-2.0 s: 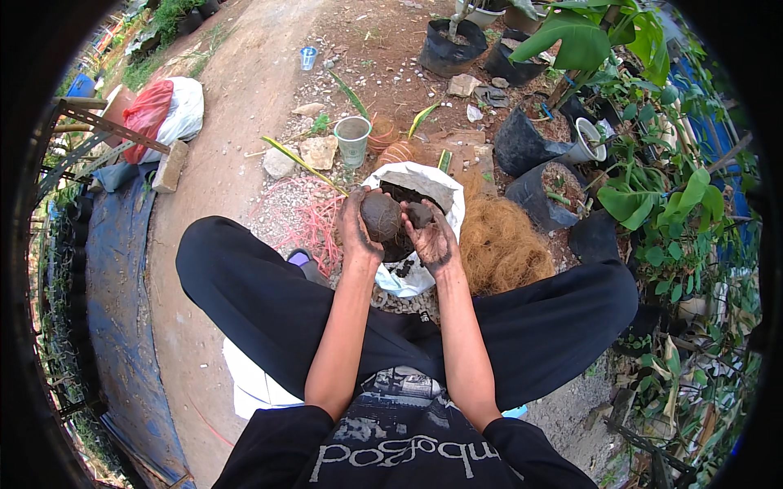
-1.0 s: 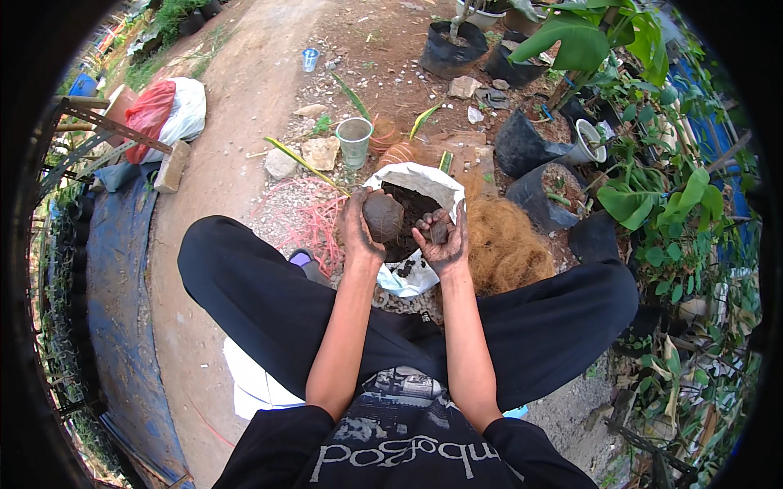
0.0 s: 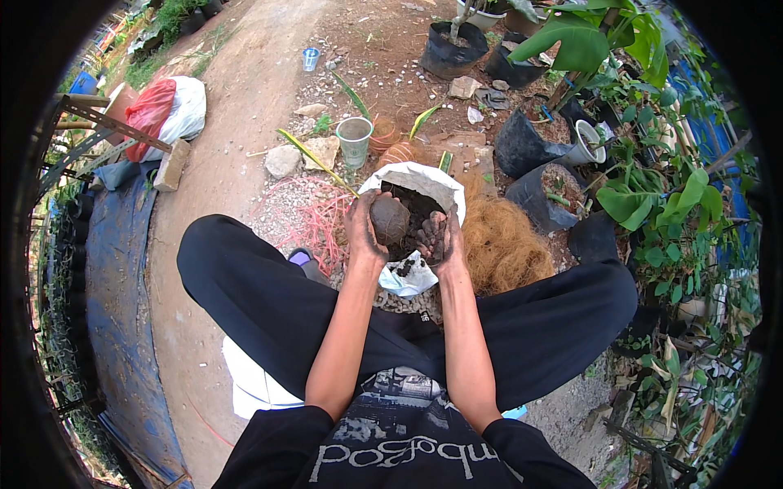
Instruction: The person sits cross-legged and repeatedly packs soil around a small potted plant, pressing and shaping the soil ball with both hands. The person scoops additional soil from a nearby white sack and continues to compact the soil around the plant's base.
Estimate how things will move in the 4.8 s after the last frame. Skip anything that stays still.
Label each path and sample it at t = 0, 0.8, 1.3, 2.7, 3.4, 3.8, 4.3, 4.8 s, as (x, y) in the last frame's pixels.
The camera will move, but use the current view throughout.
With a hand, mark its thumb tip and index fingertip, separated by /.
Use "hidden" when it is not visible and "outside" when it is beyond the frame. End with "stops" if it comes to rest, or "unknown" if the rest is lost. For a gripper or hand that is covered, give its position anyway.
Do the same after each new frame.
soil ball with snake plant leaf: (389, 219) (404, 223) (410, 221) (412, 225) (411, 232) (411, 227) (403, 224) (402, 224)
left hand: (368, 193)/(377, 192) (380, 187)/(400, 194) (404, 202)/(407, 193) (401, 199)/(411, 188) (407, 205)/(410, 191) (397, 194)/(404, 191) (382, 193)/(395, 196) (386, 192)/(397, 193)
right hand: (456, 203)/(436, 222) (404, 219)/(417, 187) (409, 219)/(411, 198) (428, 208)/(420, 196) (423, 211)/(421, 202) (419, 216)/(414, 201) (402, 229)/(408, 198) (413, 213)/(410, 197)

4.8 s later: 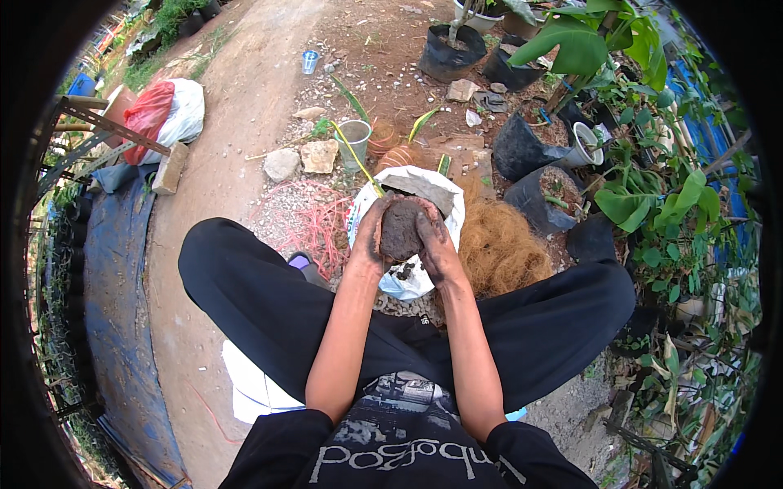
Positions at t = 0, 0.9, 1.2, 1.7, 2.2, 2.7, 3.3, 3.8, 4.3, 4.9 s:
soil ball with snake plant leaf: (403, 229) (405, 232) (406, 224) (403, 224) (410, 223) (416, 220) (420, 218) (412, 220) (433, 238) (431, 244)
left hand: (387, 197)/(397, 197) (387, 200)/(403, 202) (382, 194)/(402, 197) (378, 192)/(403, 194) (392, 196)/(403, 195) (398, 195)/(408, 189) (397, 198)/(407, 188) (410, 205)/(403, 190) (436, 220)/(439, 211) (429, 224)/(432, 212)
right hand: (413, 217)/(410, 201) (418, 220)/(413, 205) (410, 230)/(413, 200) (406, 230)/(412, 202) (427, 210)/(434, 190) (440, 213)/(422, 193) (411, 223)/(425, 189) (432, 210)/(423, 195) (470, 206)/(455, 193) (484, 202)/(426, 200)

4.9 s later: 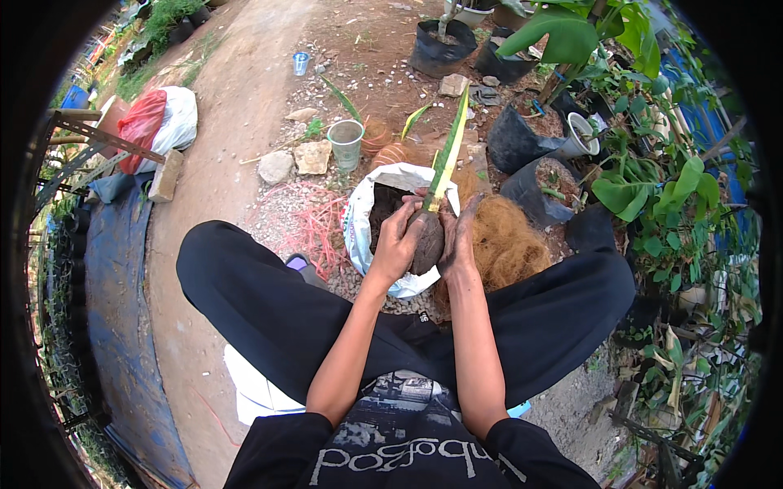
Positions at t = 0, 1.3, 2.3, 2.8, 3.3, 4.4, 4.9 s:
soil ball with snake plant leaf: (426, 241) (437, 230) (411, 232) (421, 243) (419, 222) (413, 242) (410, 247)
left hand: (423, 220)/(426, 208) (403, 199)/(421, 194) (416, 212)/(415, 203) (433, 237)/(426, 215) (389, 193)/(407, 191) (410, 211)/(421, 198) (417, 221)/(423, 195)
right hand: (478, 196)/(420, 196) (499, 196)/(442, 182) (473, 191)/(422, 191) (459, 189)/(423, 193) (483, 195)/(451, 175) (463, 190)/(421, 183) (435, 189)/(439, 182)

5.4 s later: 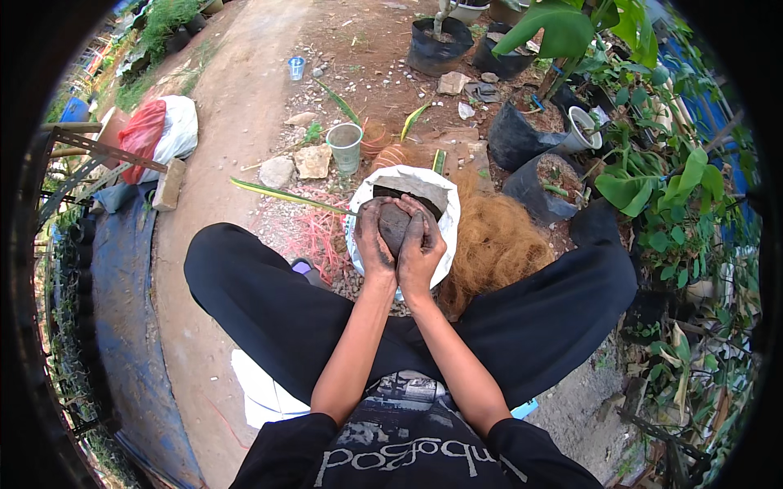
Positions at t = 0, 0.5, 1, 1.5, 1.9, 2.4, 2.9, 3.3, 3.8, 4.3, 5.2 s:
soil ball with snake plant leaf: (396, 229) (407, 228) (411, 233) (410, 234) (413, 236) (415, 233) (408, 232) (414, 234) (411, 236) (406, 237) (414, 234)
left hand: (370, 204)/(380, 201) (388, 207)/(389, 206) (386, 207)/(392, 207) (384, 200)/(405, 206) (387, 203)/(395, 206) (396, 197)/(399, 187) (390, 201)/(395, 198) (396, 207)/(391, 209) (388, 201)/(408, 204) (387, 206)/(395, 203) (398, 210)/(396, 207)
right hand: (411, 215)/(406, 203) (436, 199)/(421, 186) (465, 197)/(418, 185) (433, 213)/(418, 203) (448, 200)/(414, 195) (439, 205)/(416, 200) (433, 200)/(435, 189) (450, 200)/(427, 191) (428, 221)/(421, 214) (401, 231)/(399, 207) (437, 201)/(420, 190)

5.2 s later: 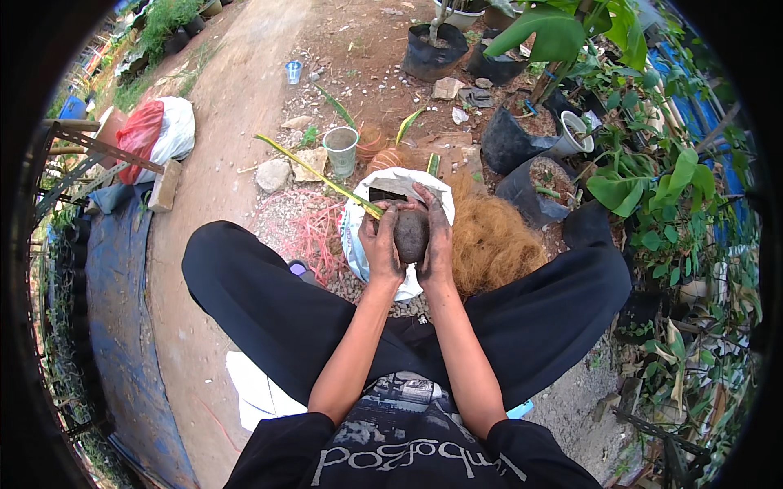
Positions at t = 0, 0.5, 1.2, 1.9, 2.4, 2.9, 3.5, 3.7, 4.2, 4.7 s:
soil ball with snake plant leaf: (410, 233) (405, 235) (416, 241) (398, 239) (392, 234) (402, 236) (400, 236) (406, 235) (399, 240) (395, 237)
left hand: (394, 210)/(392, 207) (386, 203)/(396, 204) (398, 209)/(404, 207) (380, 215)/(390, 215) (366, 209)/(384, 211) (384, 205)/(389, 197) (381, 213)/(390, 210) (385, 205)/(393, 204) (386, 214)/(395, 217) (375, 210)/(389, 210)
right hand: (432, 201)/(416, 191) (418, 218)/(414, 205) (434, 217)/(420, 209) (425, 208)/(414, 197) (422, 212)/(408, 201) (415, 212)/(406, 211) (417, 210)/(405, 202) (419, 212)/(410, 212) (414, 215)/(408, 202) (405, 220)/(403, 204)

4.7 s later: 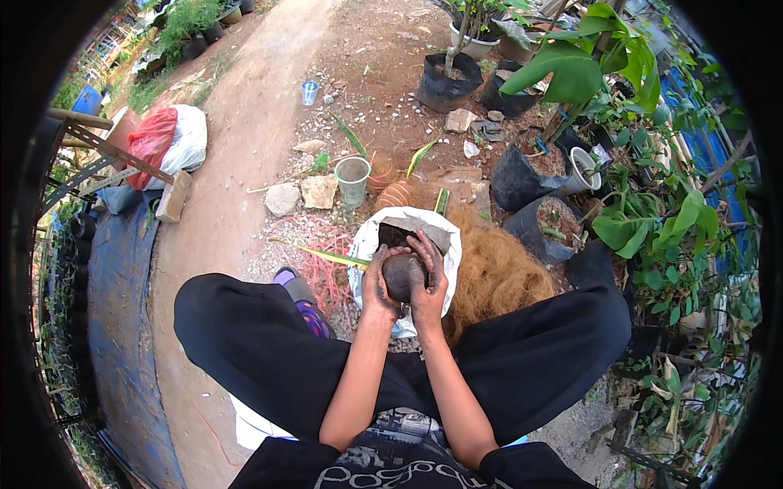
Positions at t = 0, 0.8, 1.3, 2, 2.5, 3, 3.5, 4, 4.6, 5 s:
left hand: (384, 249)/(398, 249) (384, 248)/(400, 249) (383, 246)/(403, 242) (390, 260)/(399, 257) (381, 254)/(394, 253) (398, 258)/(403, 257) (391, 255)/(399, 254) (397, 251)/(404, 249) (389, 257)/(396, 258) (391, 248)/(406, 252)
right hand: (413, 262)/(413, 247) (420, 261)/(420, 241) (424, 262)/(417, 250) (441, 254)/(420, 238) (441, 257)/(412, 235) (434, 244)/(415, 231) (427, 257)/(413, 238) (422, 252)/(412, 239) (425, 253)/(410, 234) (421, 260)/(414, 238)

